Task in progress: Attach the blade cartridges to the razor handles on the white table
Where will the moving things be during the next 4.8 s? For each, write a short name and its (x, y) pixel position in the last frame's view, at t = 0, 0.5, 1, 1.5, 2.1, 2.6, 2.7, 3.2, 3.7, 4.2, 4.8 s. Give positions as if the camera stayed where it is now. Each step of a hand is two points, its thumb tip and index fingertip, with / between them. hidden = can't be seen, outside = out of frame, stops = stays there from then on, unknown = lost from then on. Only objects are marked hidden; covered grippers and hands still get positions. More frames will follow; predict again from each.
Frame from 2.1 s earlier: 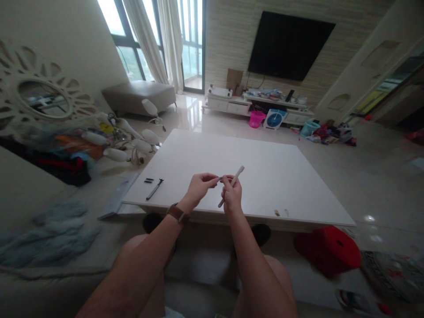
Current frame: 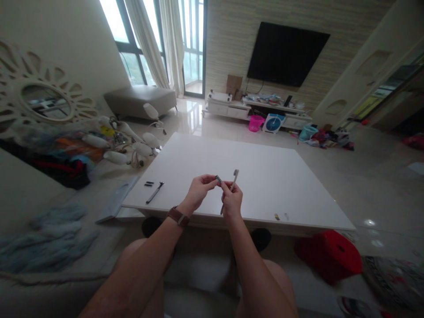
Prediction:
beige toothbrush: (233, 185) (225, 184) (218, 183) (227, 180) (228, 179) (229, 179) (229, 180) (227, 180) (222, 181) stops
left hand: (221, 182)/(220, 180) (216, 176)/(214, 177) stops

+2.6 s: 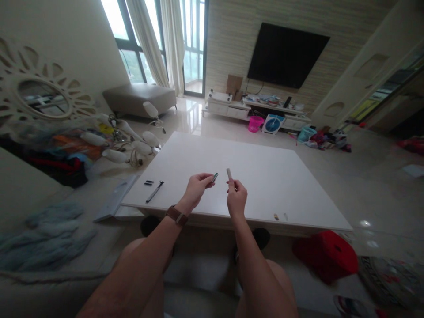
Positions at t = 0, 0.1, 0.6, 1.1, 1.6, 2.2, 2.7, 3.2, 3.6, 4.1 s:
beige toothbrush: (231, 179) (230, 180) (228, 180) (223, 181) (221, 182) (223, 182) (220, 185) (230, 181) (221, 182) (232, 183)
left hand: (217, 177)/(216, 178) (217, 177)/(216, 178) (216, 176)/(215, 177) (216, 176)/(215, 177) (216, 177)/(215, 177) (218, 177)/(215, 178) (218, 178)/(216, 178) (218, 178)/(216, 179) (222, 184)/(221, 182) (222, 184)/(220, 183)

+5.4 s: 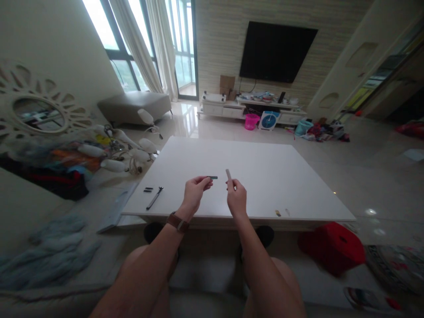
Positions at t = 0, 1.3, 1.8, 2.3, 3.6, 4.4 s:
beige toothbrush: (230, 179) (222, 187) (220, 188) (229, 183) hidden (239, 185)
dark razor blade cartridge: (213, 178) (212, 186) (210, 186) (218, 181) (213, 180) (210, 179)
right hand: (228, 180)/(223, 186) (214, 186)/(213, 189) (213, 187)/(212, 190) (220, 183)/(219, 185) unknown

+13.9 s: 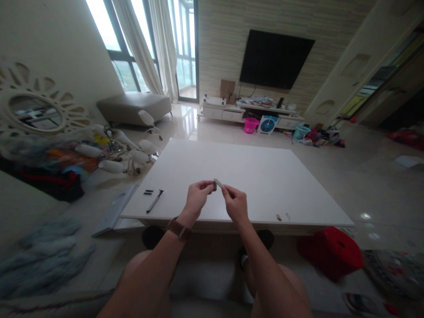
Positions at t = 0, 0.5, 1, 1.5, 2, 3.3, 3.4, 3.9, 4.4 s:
beige toothbrush: (223, 186) (223, 186) (223, 187) (221, 190) (225, 186) (234, 188) (233, 188) (220, 189) (219, 190)
right hand: (223, 187)/(219, 186) (223, 188)/(218, 186) (224, 187)/(220, 187) (222, 189)/(218, 189) (226, 187)/(222, 189) (223, 188)/(224, 190) (223, 187)/(223, 189) (220, 189)/(217, 195) (219, 189)/(215, 196)

